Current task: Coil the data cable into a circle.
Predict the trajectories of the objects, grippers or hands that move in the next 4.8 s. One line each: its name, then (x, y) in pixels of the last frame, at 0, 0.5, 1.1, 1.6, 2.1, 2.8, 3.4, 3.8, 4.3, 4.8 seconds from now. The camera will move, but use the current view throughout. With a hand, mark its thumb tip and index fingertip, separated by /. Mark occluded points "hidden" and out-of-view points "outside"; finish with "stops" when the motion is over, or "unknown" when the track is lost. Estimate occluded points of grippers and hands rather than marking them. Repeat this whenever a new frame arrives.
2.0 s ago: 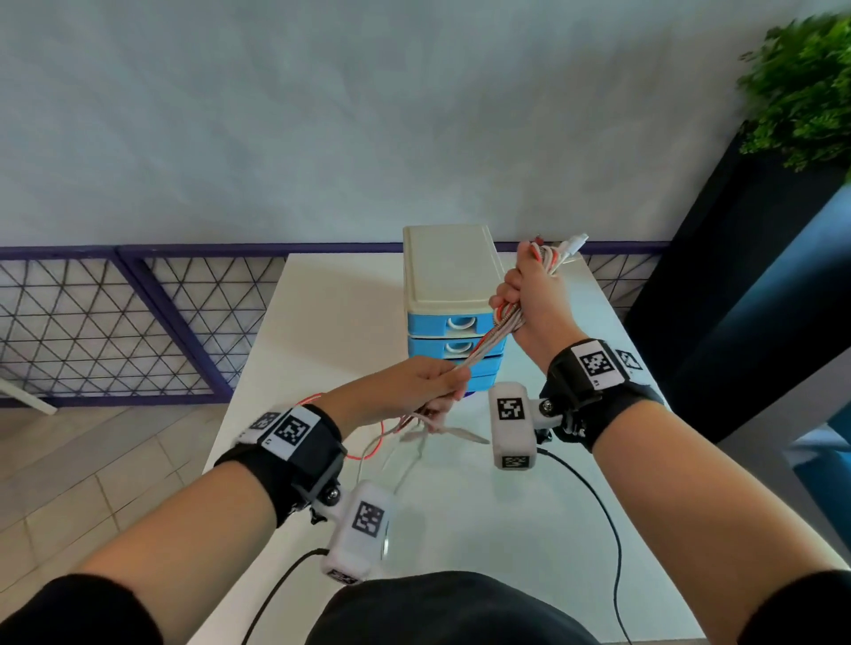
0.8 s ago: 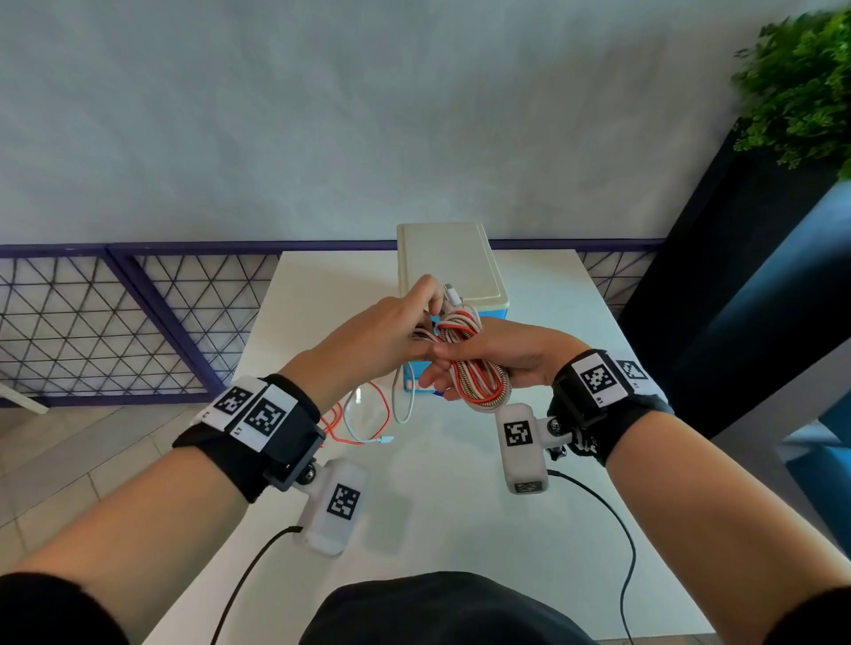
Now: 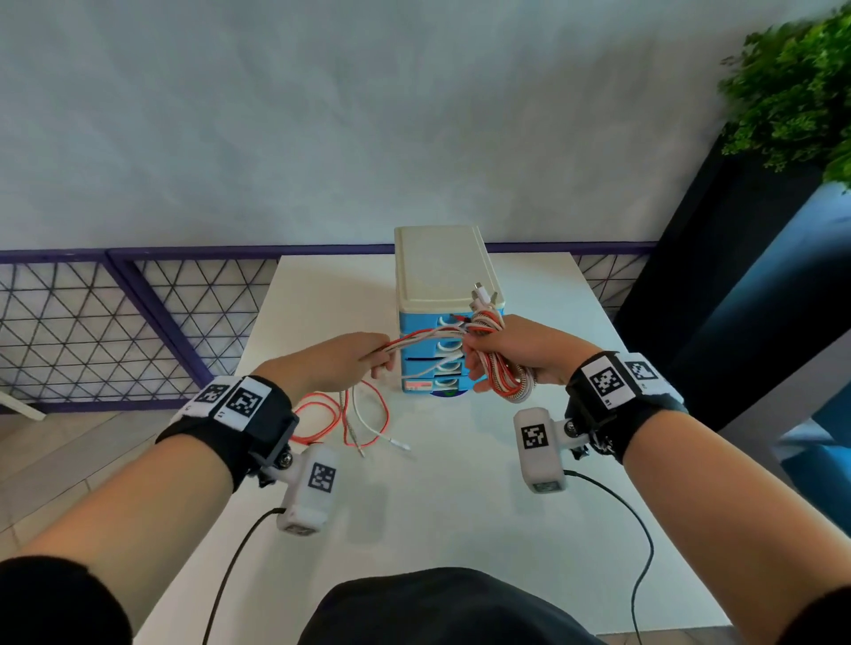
bundle of red and white data cables: (492, 348) (485, 347) (479, 346) (469, 341) (484, 322) (516, 332) (464, 359) (459, 370) (483, 351) (471, 353)
left hand: (386, 353)/(389, 371) (398, 307)/(424, 357) (445, 321)/(445, 351) (462, 349)/(457, 348) (476, 370)/(465, 399) (423, 386)/(411, 411) (433, 337)/(427, 339) (433, 363)/(417, 327) (403, 332)/(412, 343) (473, 340)/(468, 358)
right hand: (463, 338)/(466, 353) (453, 338)/(461, 349) (451, 290)/(445, 332) (429, 315)/(437, 333) (469, 280)/(468, 293) (499, 270)/(511, 290) (428, 321)/(419, 340) (414, 348)/(427, 366) (458, 314)/(457, 331) (441, 306)/(434, 332)

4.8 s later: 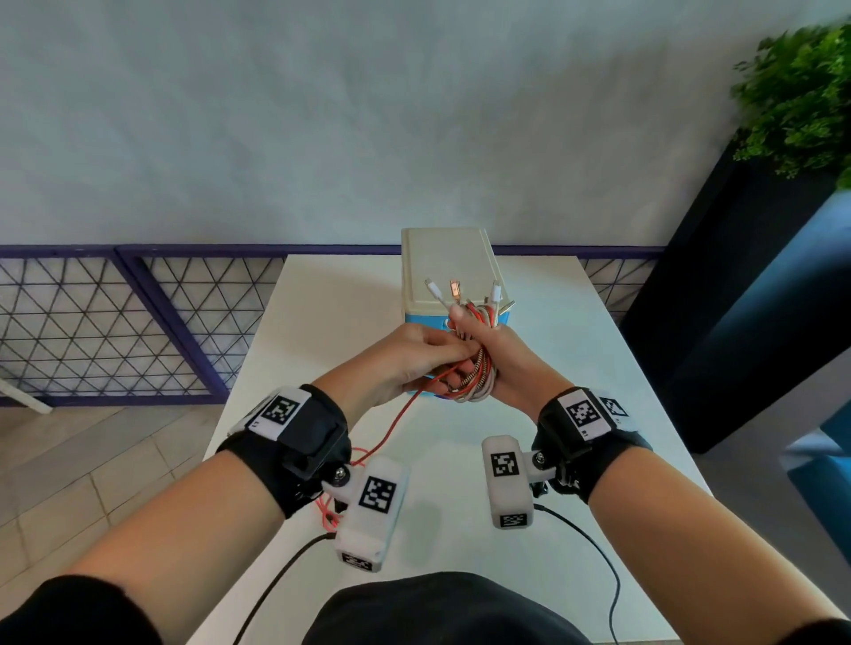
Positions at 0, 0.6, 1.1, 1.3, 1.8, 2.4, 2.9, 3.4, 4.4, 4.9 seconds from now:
bundle of red and white data cables: (476, 356) (510, 333) (488, 359) (507, 351) (475, 348) (512, 331) (486, 361) (478, 350) (489, 366) (494, 357)
left hand: (479, 343)/(473, 361) (435, 394)/(427, 416) (454, 329)/(420, 358) (416, 333)/(416, 357) (474, 347)/(470, 362) (432, 407)/(428, 423) (442, 335)/(426, 355) (465, 342)/(465, 358) (447, 357)/(443, 364) (437, 360)/(448, 369)
right hand: (447, 309)/(439, 334) (488, 304)/(486, 307) (454, 331)/(452, 344) (477, 322)/(485, 339) (460, 287)/(452, 330) (490, 301)/(488, 310) (450, 342)/(455, 351) (454, 295)/(443, 336) (455, 348)/(455, 352) (466, 319)/(473, 336)

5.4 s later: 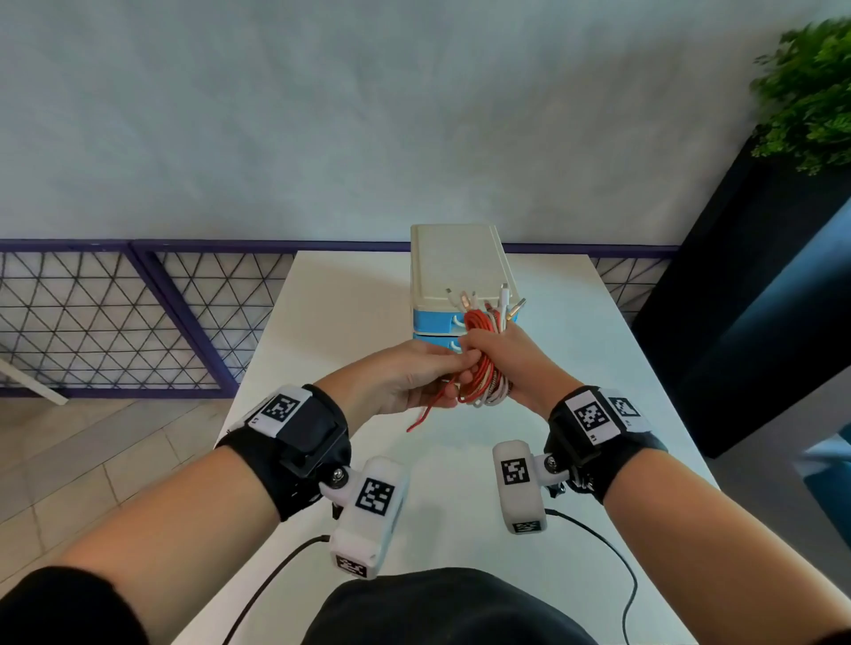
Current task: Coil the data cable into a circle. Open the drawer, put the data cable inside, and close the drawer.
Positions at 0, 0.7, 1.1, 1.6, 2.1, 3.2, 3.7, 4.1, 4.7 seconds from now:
bundle of red and white data cables: (484, 356) (491, 357) (497, 355) (480, 359) (478, 386) (486, 397) (449, 370) (459, 372) (465, 345)
blue plastic drawer: (444, 322) (444, 322) (444, 322) (444, 322) (444, 322) (444, 322) (444, 322) (444, 322) (468, 318)
left hand: (481, 353)/(474, 370) (440, 362)/(441, 368) (425, 326)/(426, 352) (473, 349)/(473, 359) (434, 375)/(467, 310) (468, 391)/(474, 340) (443, 377)/(449, 337) (452, 382)/(457, 360) (417, 312)/(441, 306)
right hand: (459, 344)/(466, 342) (469, 344)/(466, 341) (472, 332)/(477, 338) (442, 332)/(444, 342) (445, 378)/(445, 376) (444, 401)/(447, 365) (426, 400)/(452, 319) (464, 385)/(465, 364) (480, 366)/(469, 330)

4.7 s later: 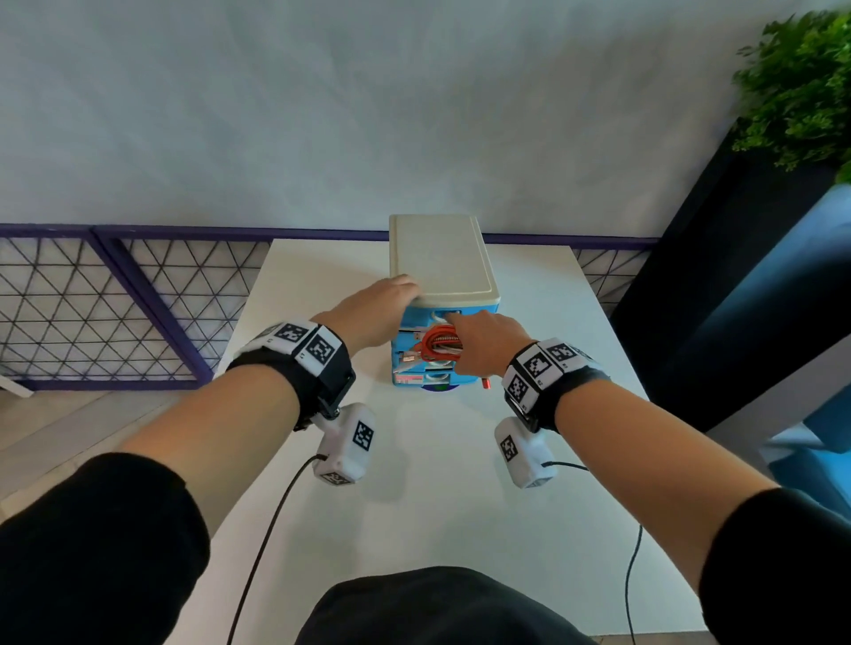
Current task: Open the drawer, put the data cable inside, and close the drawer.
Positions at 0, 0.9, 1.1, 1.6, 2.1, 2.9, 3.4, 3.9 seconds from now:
bundle of red and white data cables: (441, 343) (467, 320) (450, 322) (431, 322) (444, 327) (436, 325) (443, 323) (443, 323)
blue plastic drawer: (443, 318) (447, 353) (442, 355) (433, 358) (433, 358) (433, 358) (453, 357) (445, 334)
left hand: (394, 307)/(419, 301) (422, 369)/(415, 311) (423, 342)/(421, 308) (418, 316)/(425, 315) (425, 309)/(417, 306) (434, 363)/(432, 293) (425, 382)/(430, 297) (421, 341)/(424, 299)
right hand: (458, 363)/(447, 326) (478, 354)/(488, 340) (469, 349)/(477, 335) (414, 340)/(473, 323) (441, 332)/(470, 320) (439, 340)/(443, 338) (445, 319)/(450, 279) (443, 306)/(445, 281)

